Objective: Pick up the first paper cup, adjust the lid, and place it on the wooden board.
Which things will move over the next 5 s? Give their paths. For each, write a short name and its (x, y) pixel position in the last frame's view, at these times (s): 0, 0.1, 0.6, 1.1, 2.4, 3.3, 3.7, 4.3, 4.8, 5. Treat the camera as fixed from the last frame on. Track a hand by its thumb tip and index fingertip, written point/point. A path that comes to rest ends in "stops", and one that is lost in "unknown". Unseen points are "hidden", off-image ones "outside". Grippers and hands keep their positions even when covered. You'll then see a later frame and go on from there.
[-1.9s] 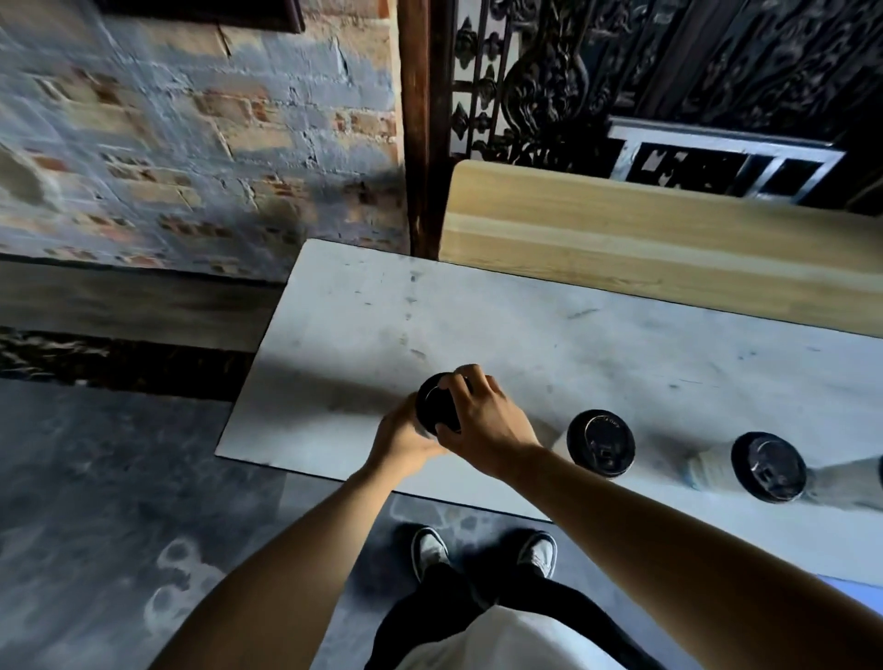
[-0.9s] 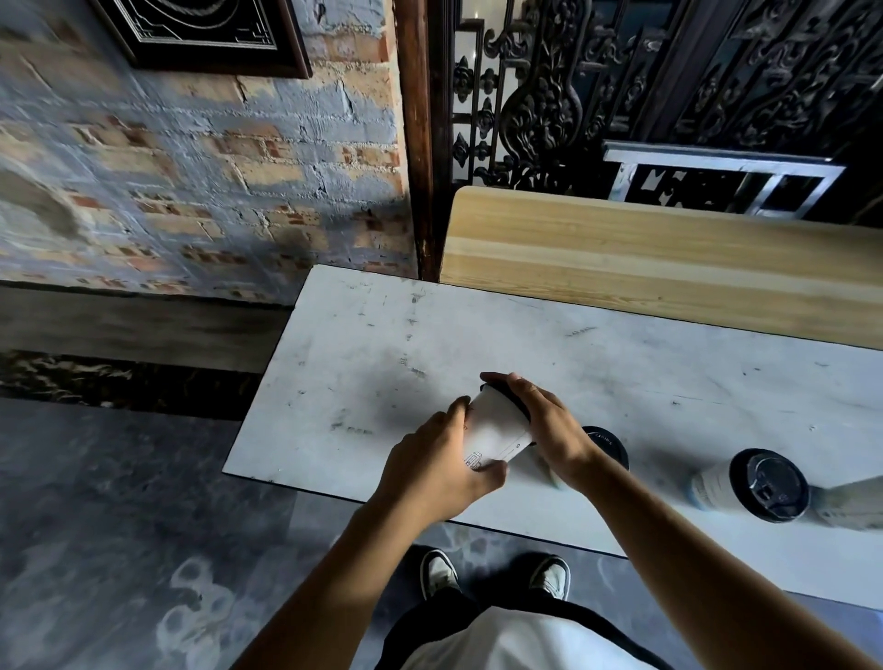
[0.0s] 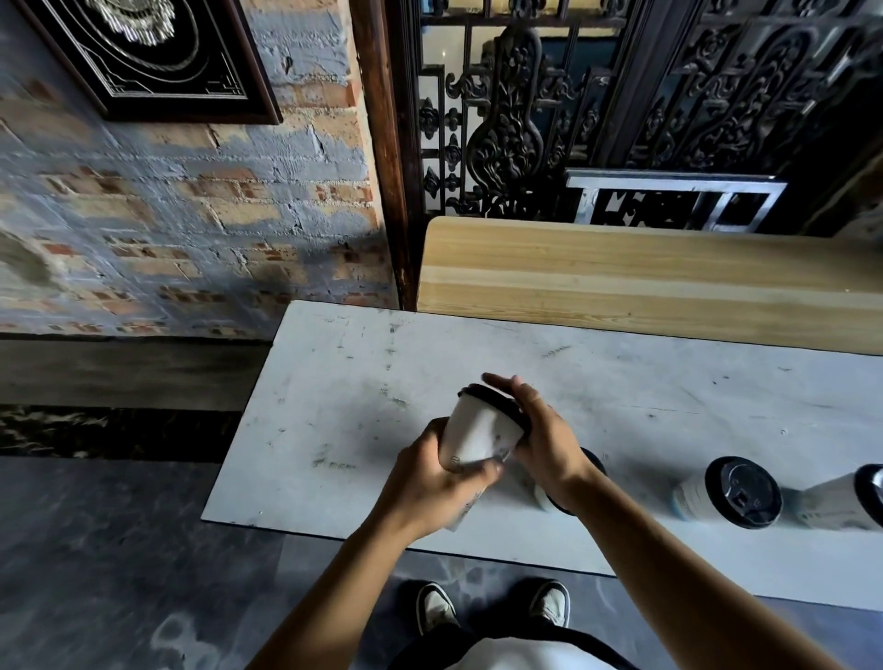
white paper cup with black lid: (477, 445) (475, 445) (477, 454) (482, 449) (505, 430) (495, 432) (492, 432) (492, 419) (501, 397) (496, 369)
left hand: (498, 462)/(473, 438) (487, 435)/(472, 437) (452, 419)/(483, 436) (441, 423)/(459, 410) (475, 431)/(464, 421) (464, 440)/(458, 434) (436, 450)/(463, 421) (460, 437)/(457, 418) (474, 424)/(466, 397) (472, 399)/(459, 366)
right hand: (514, 381)/(480, 379) (517, 386)/(485, 381) (504, 430)/(493, 391) (497, 430)/(479, 411) (527, 423)/(509, 398) (519, 432)/(511, 398) (507, 437)/(494, 406) (513, 444)/(510, 391) (511, 426)/(505, 388) (501, 407)/(499, 365)

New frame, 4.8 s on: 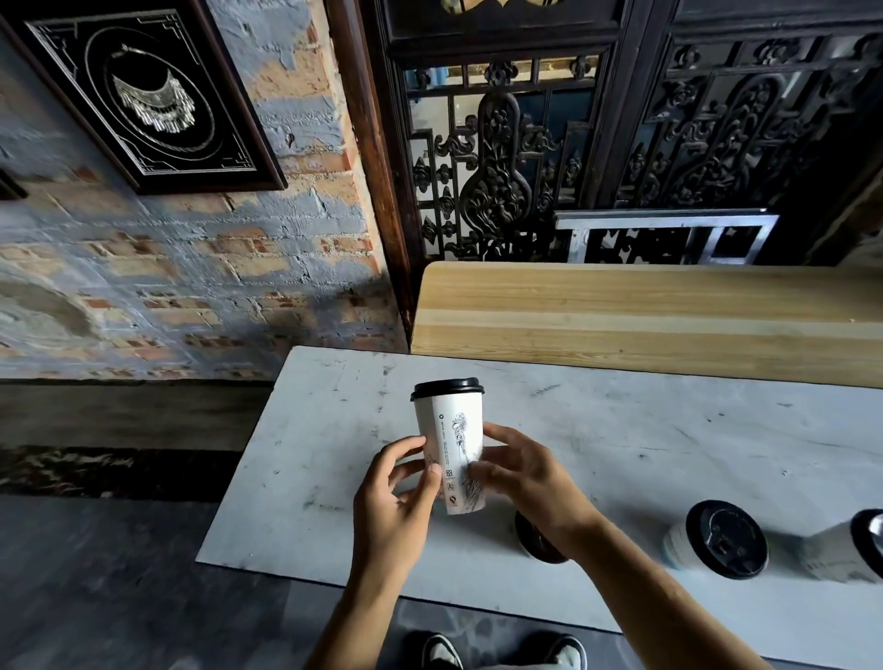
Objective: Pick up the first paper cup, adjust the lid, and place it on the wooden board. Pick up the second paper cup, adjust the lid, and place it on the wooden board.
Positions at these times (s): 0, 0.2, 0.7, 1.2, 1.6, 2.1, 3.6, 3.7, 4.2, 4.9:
white paper cup with black lid: (453, 443) (454, 416) (435, 312) (433, 293) stops
white paper cup with black lid: (539, 539) (539, 539) hidden hidden hidden hidden (586, 523) (590, 526) (599, 533) (584, 515)
left hand: (433, 469)/(425, 443) (438, 443)/(425, 412) (428, 343)/(417, 316) (428, 318)/(424, 294) (426, 326)/(419, 298) (427, 366)/(417, 329) (598, 567)/(559, 498) (599, 575)/(559, 491) (595, 578)/(568, 505) (558, 480)/(572, 486)
right hand: (471, 471)/(469, 432) (466, 451)/(468, 409) (439, 334)/(448, 313) (436, 316)/(443, 297) (438, 321)/(443, 305) (481, 350)/(492, 321) (593, 474)/(571, 479) (599, 474)/(572, 475) (596, 479)/(566, 480) (608, 490)/(589, 453)

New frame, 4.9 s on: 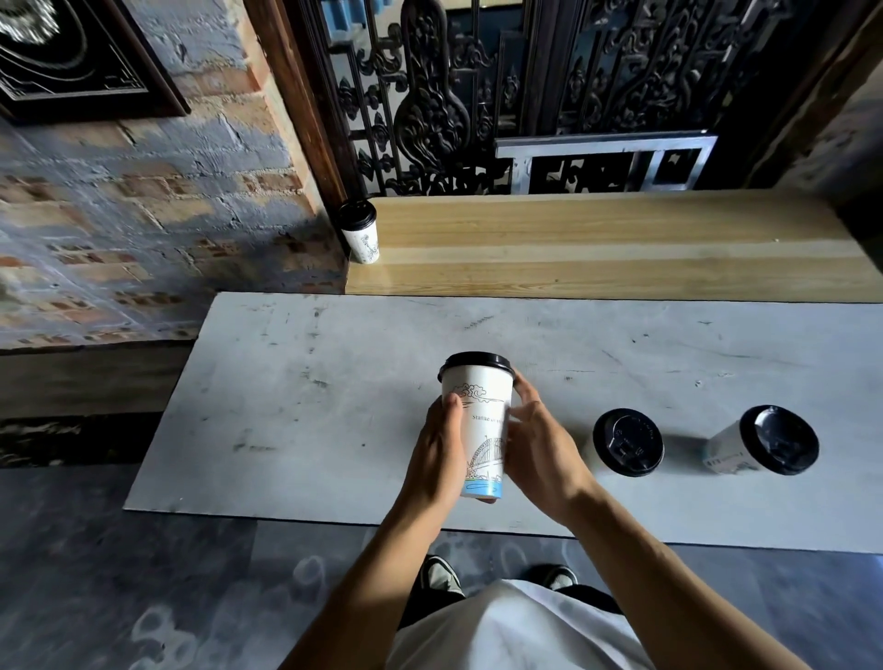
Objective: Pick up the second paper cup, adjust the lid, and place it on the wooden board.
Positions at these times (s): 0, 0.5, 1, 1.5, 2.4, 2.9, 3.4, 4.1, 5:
white paper cup with black lid: (479, 423) (483, 419) (483, 408) (483, 401) (483, 404) (486, 400) (492, 393) (480, 352) (422, 229)
left hand: (455, 392)/(474, 399) (453, 388)/(462, 402) (442, 391)/(464, 371) (449, 393)/(453, 371) (437, 412)/(450, 388) (462, 402)/(454, 392) (455, 402)/(463, 387) (442, 384)/(445, 351) (419, 261)/(412, 233)
right hand: (508, 400)/(494, 368) (508, 410)/(495, 373) (497, 396)/(489, 372) (514, 396)/(510, 354) (510, 406)/(505, 377) (517, 411)/(511, 369) (515, 406)/(502, 376) (490, 379)/(490, 336) (435, 257)/(440, 235)

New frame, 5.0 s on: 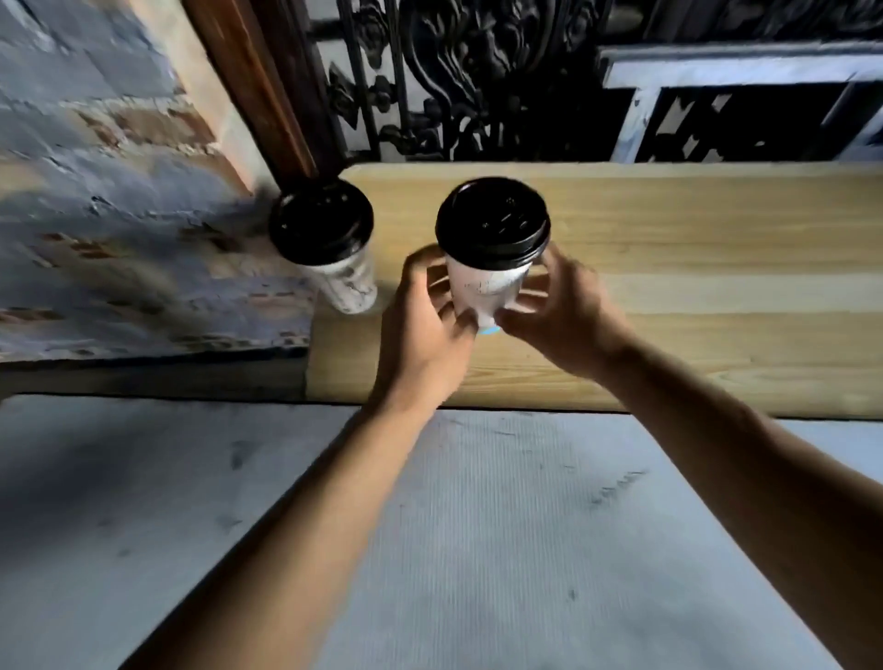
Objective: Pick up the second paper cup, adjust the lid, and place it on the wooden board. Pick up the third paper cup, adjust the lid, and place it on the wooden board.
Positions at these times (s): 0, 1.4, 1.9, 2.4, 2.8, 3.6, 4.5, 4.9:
white paper cup with black lid: (488, 260) (552, 275) stops
left hand: (467, 319)/(453, 259) outside outside unknown
right hand: (505, 314)/(514, 260) outside unknown

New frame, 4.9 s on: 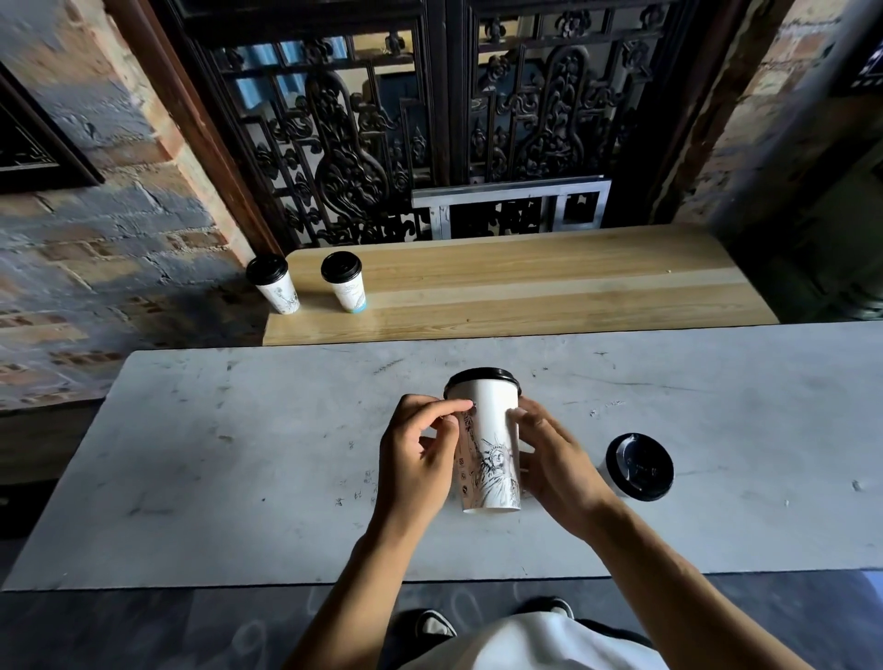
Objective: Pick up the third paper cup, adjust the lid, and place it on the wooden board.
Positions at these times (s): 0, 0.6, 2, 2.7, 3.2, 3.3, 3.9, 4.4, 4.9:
white paper cup with black lid: (486, 438) (481, 433) (498, 408) (501, 403) (496, 394) (496, 393) (503, 391) (496, 389) (494, 380)
left hand: (447, 415)/(469, 404) (436, 420)/(454, 411) (461, 399)/(465, 401) (463, 413)/(482, 385) (479, 409)/(477, 399) (482, 410)/(476, 401) (463, 427)/(484, 382) (468, 410)/(463, 389) (469, 404)/(467, 385)
right hand: (510, 415)/(489, 403) (516, 421)/(502, 388) (527, 410)/(518, 383) (530, 403)/(514, 388) (520, 408)/(515, 380) (521, 403)/(513, 381) (517, 405)/(500, 390) (524, 405)/(506, 382) (515, 395)/(496, 376)

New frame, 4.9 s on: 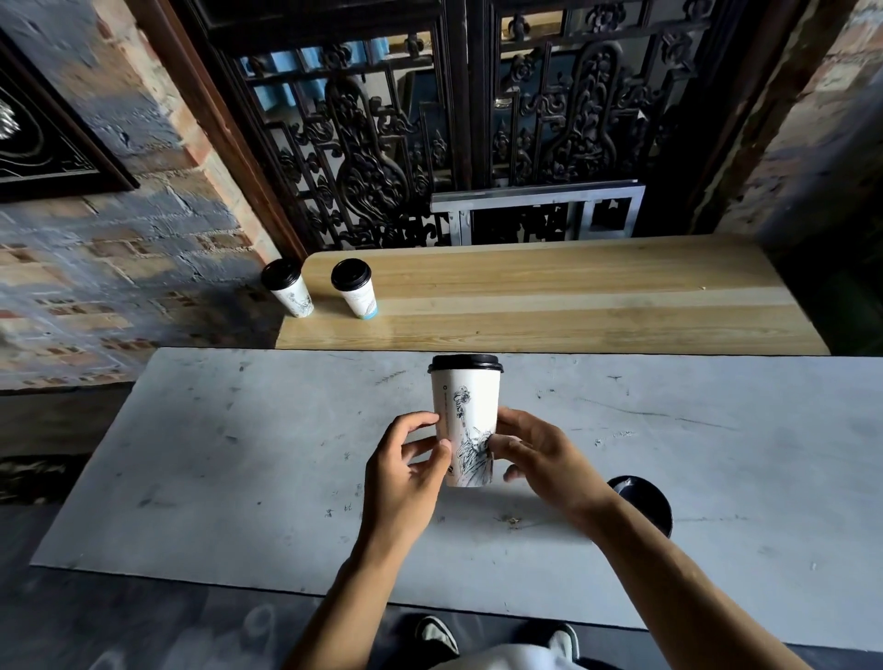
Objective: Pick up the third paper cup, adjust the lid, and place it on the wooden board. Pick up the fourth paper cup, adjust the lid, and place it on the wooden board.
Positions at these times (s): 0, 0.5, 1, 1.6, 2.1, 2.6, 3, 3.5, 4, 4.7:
white paper cup with black lid: (466, 419) (457, 310) (451, 281) stops
white paper cup with black lid: (636, 507) (636, 507) (636, 507) (636, 507) (636, 507) (624, 516) (623, 510) (615, 459) (621, 453) (632, 447)
left hand: (442, 440)/(440, 421) (449, 346)/(441, 317) (452, 307)/(442, 284) (431, 329)/(416, 298) (510, 405)/(515, 369) (634, 581)/(593, 504) (623, 549)/(600, 502) (636, 506)/(583, 449) (644, 490)/(593, 434) (687, 471)/(626, 418)
right hand: (491, 434)/(478, 409) (466, 348)/(472, 315) (456, 306)/(462, 282) (466, 335)/(489, 292) (560, 379)/(567, 354) (613, 552)/(611, 480) (633, 517)/(621, 458) (647, 414)/(590, 407) (636, 398)/(586, 394) (708, 358)/(628, 347)

